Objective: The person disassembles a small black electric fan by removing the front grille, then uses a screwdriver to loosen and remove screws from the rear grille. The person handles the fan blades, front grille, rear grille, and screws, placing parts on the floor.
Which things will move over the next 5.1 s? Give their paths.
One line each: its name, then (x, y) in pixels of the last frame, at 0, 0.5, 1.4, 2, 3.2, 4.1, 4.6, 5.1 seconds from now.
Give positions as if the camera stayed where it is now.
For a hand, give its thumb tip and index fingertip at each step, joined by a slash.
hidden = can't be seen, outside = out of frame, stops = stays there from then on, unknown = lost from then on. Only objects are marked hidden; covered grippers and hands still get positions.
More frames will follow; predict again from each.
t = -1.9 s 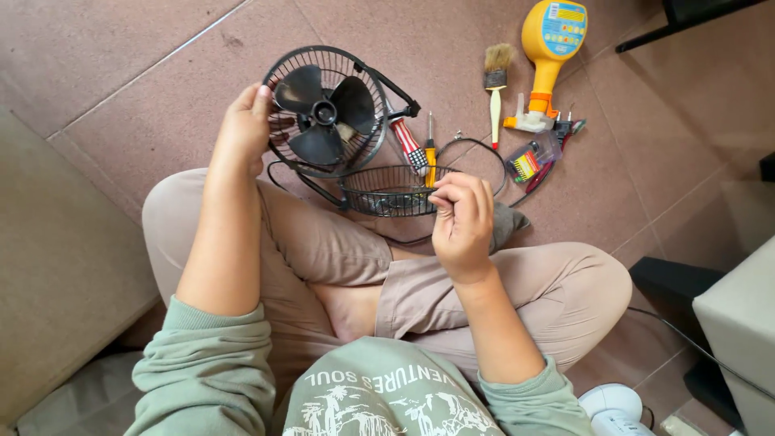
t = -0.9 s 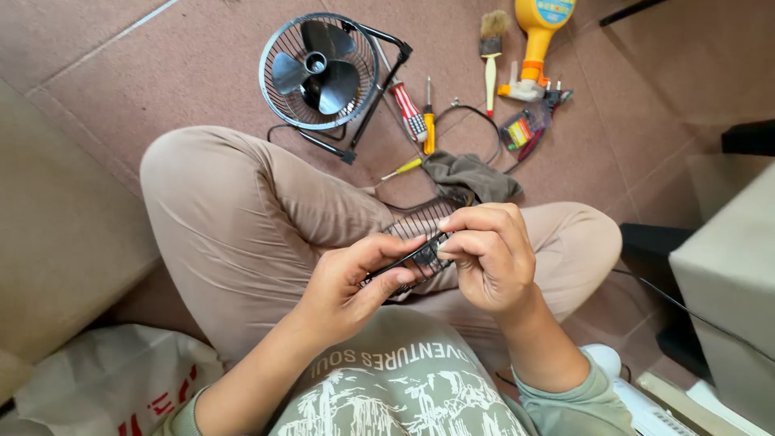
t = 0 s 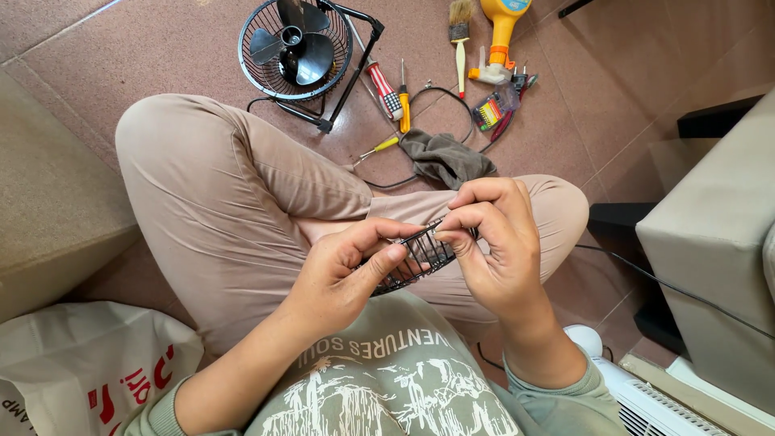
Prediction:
small black fan body with stand: (294, 45) (294, 45) (294, 45) (331, 35) (348, 49) (352, 60) stops
black wire front grille: (417, 256) (413, 245) (403, 154) (389, 119) (371, 84) (367, 78) (363, 79) (360, 79)
left hand: (397, 251)/(417, 232) (405, 263)/(420, 237) (249, 45)/(231, 39) (298, 32)/(294, 24) (363, 86)/(356, 52) (367, 93)/(360, 53) (365, 88)/(360, 54) (361, 85)/(358, 55)
right hand: (438, 229)/(449, 225) (432, 234)/(452, 231) (452, 109)/(464, 113) (419, 70)/(421, 72) (383, 69)/(391, 67) (376, 62)/(386, 69) (373, 60)/(385, 65) (371, 63)/(385, 61)

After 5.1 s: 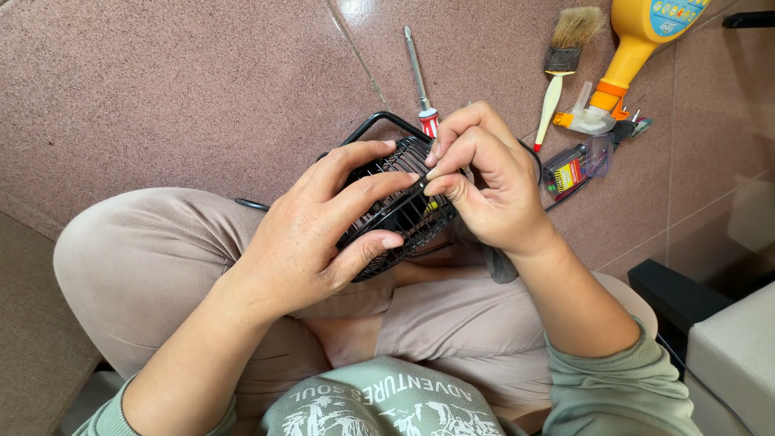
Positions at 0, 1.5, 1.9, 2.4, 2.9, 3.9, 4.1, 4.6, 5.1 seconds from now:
small black fan body with stand: (381, 176) (374, 194) (367, 190) (370, 193) (373, 198) (372, 195) (373, 188) (386, 184) (395, 179)
black wire front grille: (400, 220) (401, 237) (392, 221) (391, 216) (391, 219) (385, 216) (383, 207) (395, 204) (400, 199)
left hand: (400, 245)/(405, 179) (377, 227)/(356, 173) (369, 274)/(307, 257) (354, 266)/(291, 247) (348, 266)/(294, 242) (341, 258)/(290, 226) (330, 249)/(281, 201) (354, 241)/(290, 183) (382, 213)/(300, 171)
right hand: (421, 184)/(445, 174) (421, 165)/(433, 160) (427, 144)/(439, 143) (435, 131)/(446, 134) (435, 137)/(448, 138) (436, 137)/(450, 141) (438, 122)/(451, 129) (454, 114)/(467, 120) (456, 121)/(468, 127)

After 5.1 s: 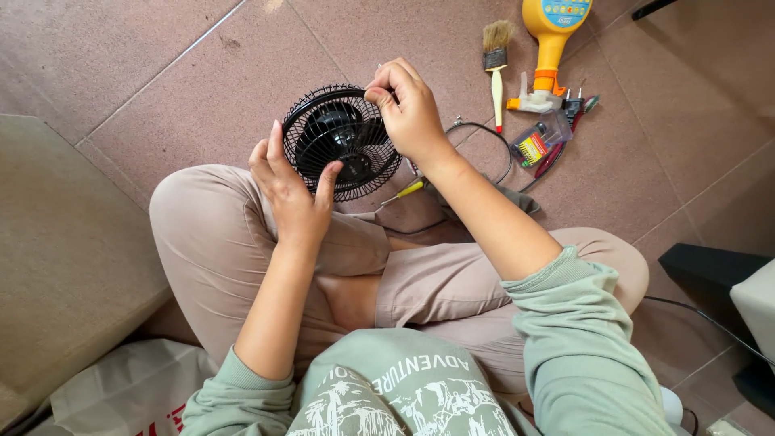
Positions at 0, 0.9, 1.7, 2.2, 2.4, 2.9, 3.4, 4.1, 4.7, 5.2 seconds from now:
small black fan body with stand: (335, 131) (339, 129) (327, 133) (322, 130) (321, 130) (320, 127) (320, 116) stops
black wire front grille: (346, 149) (347, 152) (334, 161) (329, 156) (329, 157) (326, 152) (329, 148) stops
left hand: (339, 164)/(274, 126) (335, 167)/(292, 97) (336, 172)/(296, 106) (331, 177)/(291, 112) (332, 179)/(292, 112) (334, 180)/(295, 114) (338, 175)/(302, 113) stops
right hand: (369, 92)/(376, 93) (369, 93)/(374, 93) (354, 105)/(360, 106) (346, 113)/(351, 110) (348, 115)/(351, 111) (346, 111)/(351, 106) (354, 111)/(362, 107) stops

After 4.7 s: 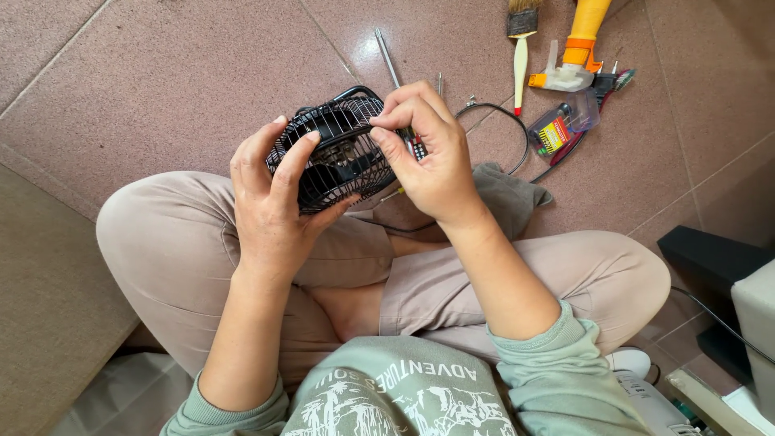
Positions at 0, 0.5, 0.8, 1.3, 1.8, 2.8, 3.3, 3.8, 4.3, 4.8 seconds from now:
small black fan body with stand: (329, 136) (330, 137) (333, 136) (322, 124) (309, 124) (307, 126) (303, 127) (304, 132) (307, 136) (309, 139)
black wire front grille: (343, 173) (342, 175) (345, 174) (330, 157) (304, 146) (305, 145) (303, 145) (303, 149) (309, 154) (311, 159)
tiny silver screw: (371, 125) (369, 127) (372, 126) hidden hidden (389, 121) (387, 121) (389, 123) (393, 129) (395, 128)
left hand: (355, 198)/(311, 136) (354, 198)/(309, 139) (353, 197)/(307, 139) (334, 180)/(264, 131) (282, 143)/(221, 98) (280, 136)/(220, 96) (278, 136)/(219, 94) (280, 141)/(218, 97) (290, 151)/(220, 86) (292, 148)/(240, 107)
right hand: (374, 132)/(384, 128) (373, 135)/(385, 131) (382, 135)/(386, 125) (411, 103)/(393, 91) (414, 116)/(411, 100) (393, 129)/(401, 119) (393, 128)/(402, 120) (393, 133)/(400, 124) (397, 137)/(400, 129) (399, 136)/(405, 124)

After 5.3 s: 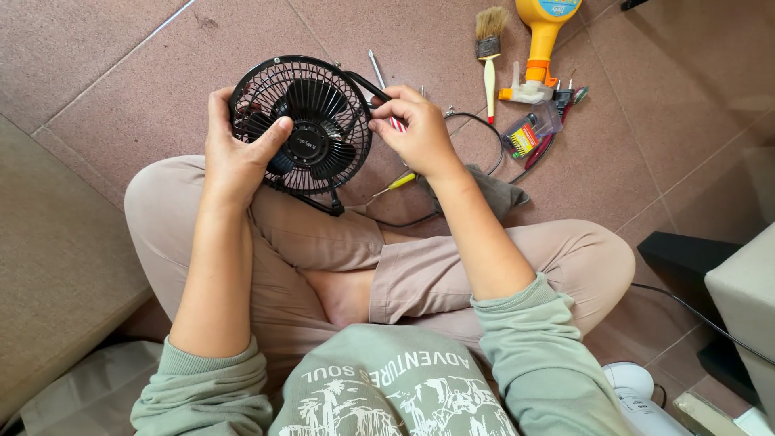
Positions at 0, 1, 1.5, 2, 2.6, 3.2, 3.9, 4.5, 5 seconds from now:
stars-and-stripes screwdriver: (394, 116) (394, 116) (394, 116) (394, 116) (394, 116) (394, 116) (394, 116) (394, 116) (431, 111)
tiny silver screw: (371, 117) (370, 120) (371, 119) (371, 118) (359, 145) (365, 147) (366, 146) hidden hidden
left hand: (289, 121)/(251, 94) (303, 144)/(249, 82) (306, 142)/(251, 85) (302, 137)/(255, 85) (298, 126)/(256, 85) (300, 132)/(258, 88) (304, 129)/(257, 87) (305, 138)/(256, 94) (313, 143)/(255, 87)
right hand: (373, 126)/(376, 114) (372, 127)/(374, 119) (372, 124)/(376, 120) (376, 126)/(375, 115) (366, 148)/(364, 140) (367, 148)/(367, 141) (369, 148)/(369, 141) (402, 140)/(402, 133) (428, 128)/(436, 119)

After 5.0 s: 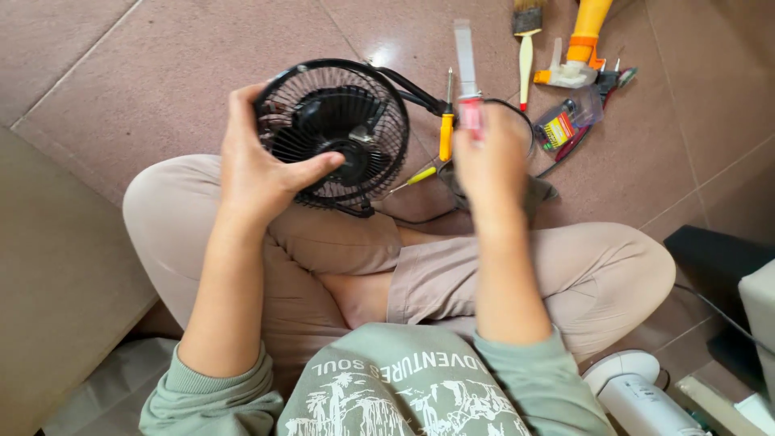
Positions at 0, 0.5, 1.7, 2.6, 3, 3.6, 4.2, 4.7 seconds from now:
small black fan body with stand: (327, 124) (349, 139) (353, 146) (360, 148) (361, 146) (363, 147) (364, 145) (368, 143)
black wire front grille: (339, 147) (369, 170) (372, 174) (379, 177) (380, 175) (381, 174) (385, 173) (388, 173)
stars-and-stripes screwdriver: (470, 107) (459, 203) (445, 205) (455, 212) (456, 212) (452, 212) (457, 219) (465, 221)
tiny silver screw: hidden hidden (373, 124) (380, 129) (382, 127) (383, 128) (393, 134) (399, 138)
left hand: (340, 156)/(269, 87) (364, 189)/(297, 106) (376, 200)/(310, 118) (381, 203)/(318, 122) (382, 203)/(319, 122) (384, 204)/(323, 124) (387, 204)/(334, 129) (388, 205)/(339, 132)
right hand: (467, 128)/(477, 118) (467, 246)/(480, 206) (451, 241)/(464, 206) (461, 251)/(475, 215) (462, 251)/(477, 215) (450, 251)/(472, 216) (450, 259)/(489, 213) (456, 255)/(494, 218)

